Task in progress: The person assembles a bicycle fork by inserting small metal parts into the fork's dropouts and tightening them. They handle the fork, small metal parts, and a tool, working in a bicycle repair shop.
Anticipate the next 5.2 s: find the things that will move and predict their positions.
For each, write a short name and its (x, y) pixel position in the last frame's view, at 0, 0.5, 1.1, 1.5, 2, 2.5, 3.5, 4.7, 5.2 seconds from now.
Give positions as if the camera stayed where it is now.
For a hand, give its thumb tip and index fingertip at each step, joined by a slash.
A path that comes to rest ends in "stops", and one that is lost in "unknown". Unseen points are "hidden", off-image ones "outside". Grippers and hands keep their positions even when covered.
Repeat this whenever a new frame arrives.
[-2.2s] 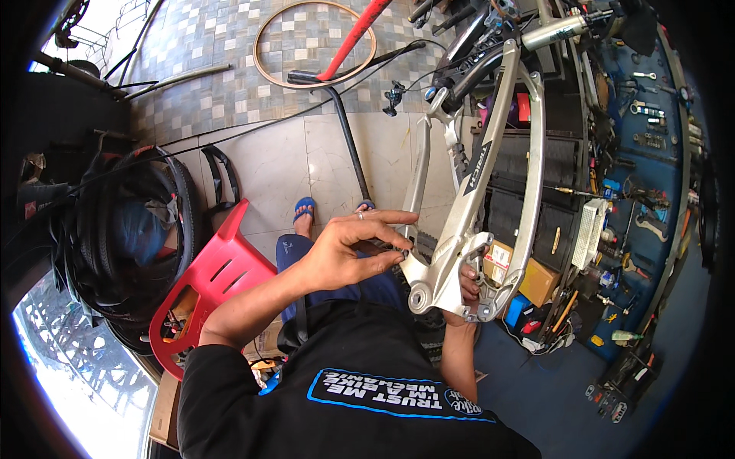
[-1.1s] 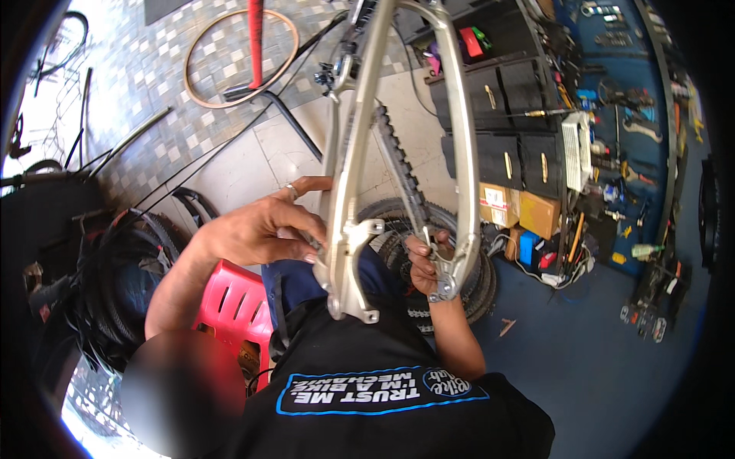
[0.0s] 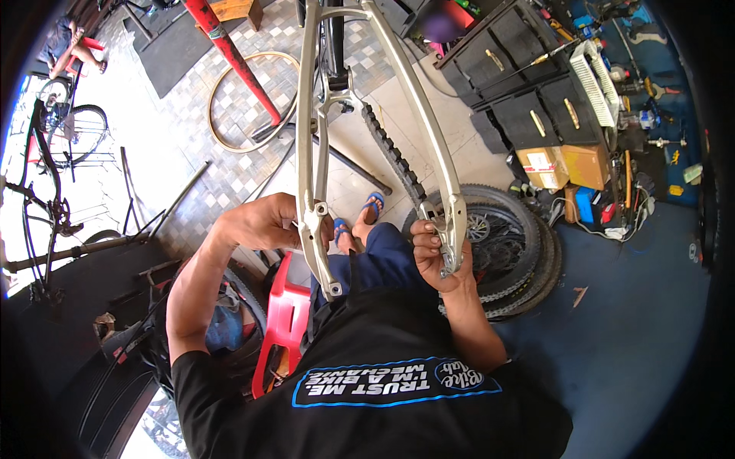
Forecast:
silver bicycle rear fork frame: (373, 149) (359, 158) (376, 167) (377, 166) (372, 169) (345, 168) (349, 168) (337, 169) (335, 158)
left hand: (309, 251)/(320, 246) (302, 254)/(316, 248) (320, 256)/(336, 247) (319, 255)/(336, 244) (306, 265)/(336, 259) (301, 259)/(315, 246) (287, 252)/(300, 249) (283, 262)/(317, 266) (290, 260)/(318, 260)
right hand: (454, 220)/(429, 217) (445, 231)/(420, 222) (465, 232)/(438, 201) (466, 232)/(438, 202) (460, 235)/(434, 205) (450, 235)/(423, 207) (439, 239)/(421, 201) (439, 235)/(412, 201) (434, 236)/(409, 209)

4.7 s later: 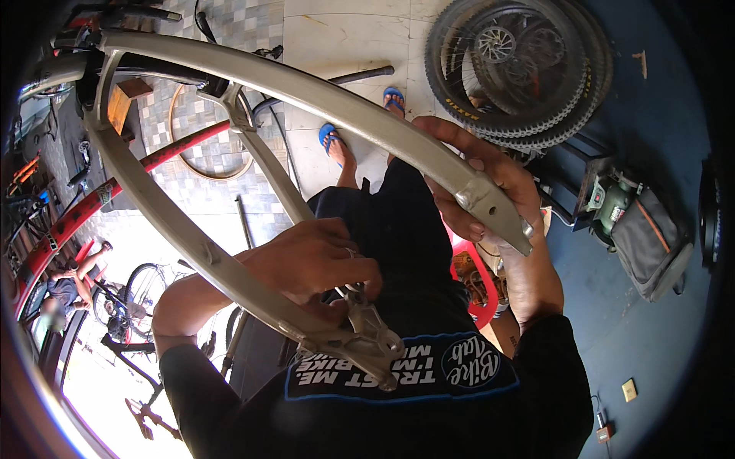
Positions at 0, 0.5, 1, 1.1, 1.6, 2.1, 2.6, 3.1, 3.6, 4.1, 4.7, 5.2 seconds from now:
silver bicycle rear fork frame: (293, 189) (283, 168) (286, 173) (285, 173) (289, 172) (290, 173) (290, 167) (287, 167) (292, 165) stops
left hand: (341, 307)/(370, 295) (345, 297)/(367, 282) (348, 294)/(350, 284) (347, 296)/(360, 281) (348, 293)/(354, 282) (347, 295)/(353, 285) (345, 296)/(357, 285) (351, 302)/(354, 286) (349, 302)/(373, 286) (349, 302)/(370, 293) (354, 296)/(369, 285) (349, 298)/(367, 281)
right hand: (480, 155)/(412, 120) (474, 156)/(418, 123) (480, 150)/(430, 121) (485, 144)/(439, 123) (489, 159)/(440, 132) (486, 136)/(443, 138) (494, 160)/(440, 135) (493, 168)/(428, 137) (484, 141)/(427, 160) (486, 148)/(429, 165) (480, 156)/(425, 134) (484, 169)/(431, 128)

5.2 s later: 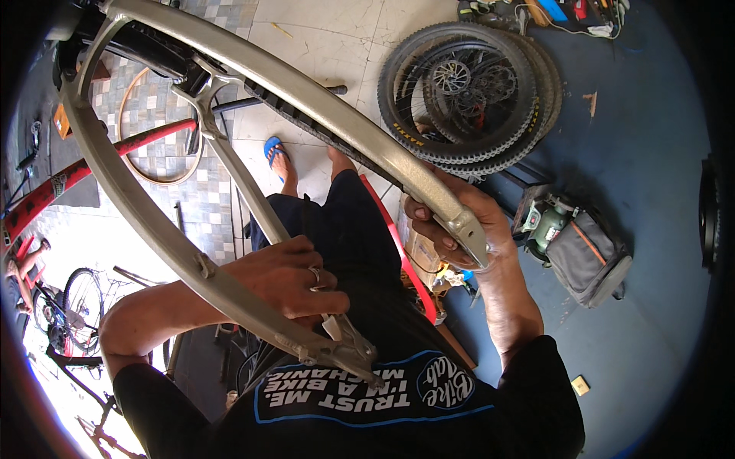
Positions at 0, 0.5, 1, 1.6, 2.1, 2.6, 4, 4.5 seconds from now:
silver bicycle rear fork frame: (273, 189) (272, 196) (273, 204) (271, 201) (272, 192) (272, 187) (270, 204) (268, 204)
left hand: (320, 318)/(339, 301) (317, 325)/(342, 313) stops
right hand: (453, 205)/(407, 165) (468, 215)/(407, 159) (464, 212)/(403, 163) (461, 182)/(414, 168) (461, 191)/(443, 191) (432, 216)/(441, 194) (430, 206)/(455, 195) (435, 207)/(460, 199)

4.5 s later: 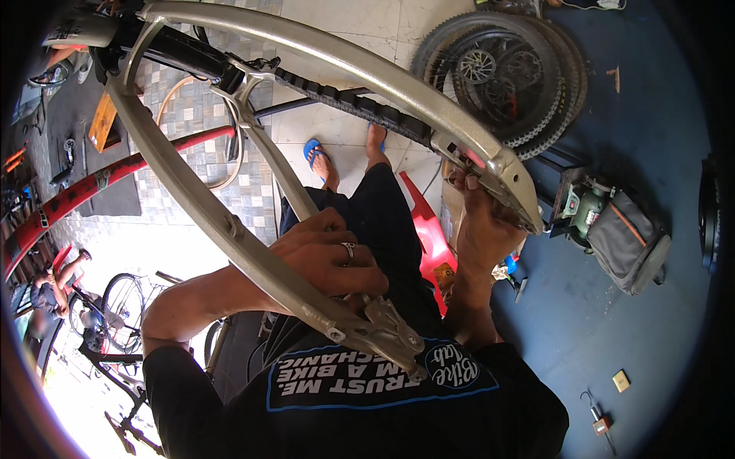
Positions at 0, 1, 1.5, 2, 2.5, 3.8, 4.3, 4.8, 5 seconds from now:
left hand: (361, 293)/(376, 285) (359, 300)/(375, 288) (360, 302)/(378, 290) (360, 309)/(381, 295) (362, 308)/(379, 296) (356, 302)/(374, 287) (355, 302)/(372, 289) (360, 307)/(377, 282) (363, 305)/(377, 281)
right hand: (465, 175)/(489, 167) (460, 186)/(479, 172) (457, 187)/(479, 173) (468, 192)/(491, 181) (468, 192)/(494, 180) (454, 184)/(480, 170) (460, 192)/(480, 177) (480, 202)/(491, 183) (487, 209)/(494, 180)

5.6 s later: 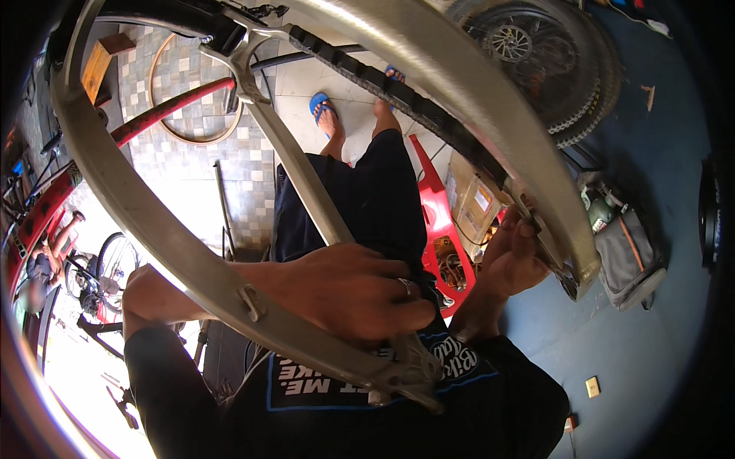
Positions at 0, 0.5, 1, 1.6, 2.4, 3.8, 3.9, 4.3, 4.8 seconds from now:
silver bicycle rear fork frame: (324, 181) (325, 187) (325, 180) (327, 182) (327, 180) (334, 176) (334, 174) (335, 172) (439, 146)
left hand: (390, 331)/(407, 311) (385, 334)/(403, 311) (390, 325)/(410, 305) (383, 332)/(408, 311) (385, 328)/(402, 306) (388, 313)/(388, 273) (389, 311)/(389, 273) (387, 311)/(395, 278) (401, 308)/(415, 279)
right hand: (529, 233)/(536, 206) (509, 246)/(529, 209) (526, 253)/(543, 207) (539, 273)/(546, 206) (515, 233)/(542, 207) (539, 232)/(549, 205) (539, 237)/(548, 205) (539, 219)/(553, 198) (558, 211)/(584, 191)

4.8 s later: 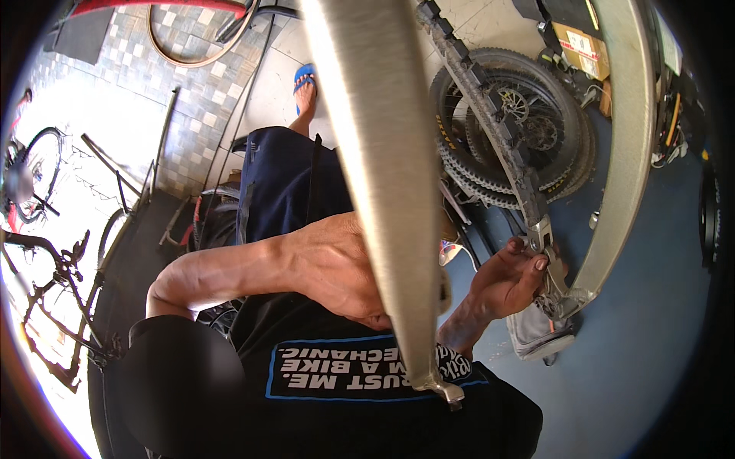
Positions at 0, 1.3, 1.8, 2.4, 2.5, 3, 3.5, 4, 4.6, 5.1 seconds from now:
silver bicycle rear fork frame: (471, 172) (467, 180) (423, 176) (390, 174) (391, 174) (386, 166) (383, 168) (379, 167) (374, 156) (426, 170)
left hand: (392, 312)/(417, 286) (399, 322)/(424, 322) (393, 316)/(408, 315) (387, 320)/(404, 319) (384, 321)/(401, 320) (374, 313)/(401, 312) (376, 309)/(400, 304) (366, 311)/(387, 300) (371, 328)/(392, 298) (373, 370)/(397, 283)
right hand: (539, 260)/(559, 252) (538, 268)/(554, 262) (534, 257)/(551, 256) (530, 260)/(548, 254) (528, 259)/(548, 254) (519, 256)/(545, 248) (516, 262)/(525, 254) (493, 281)/(516, 249) (497, 266)/(524, 248) (577, 327)/(547, 193)

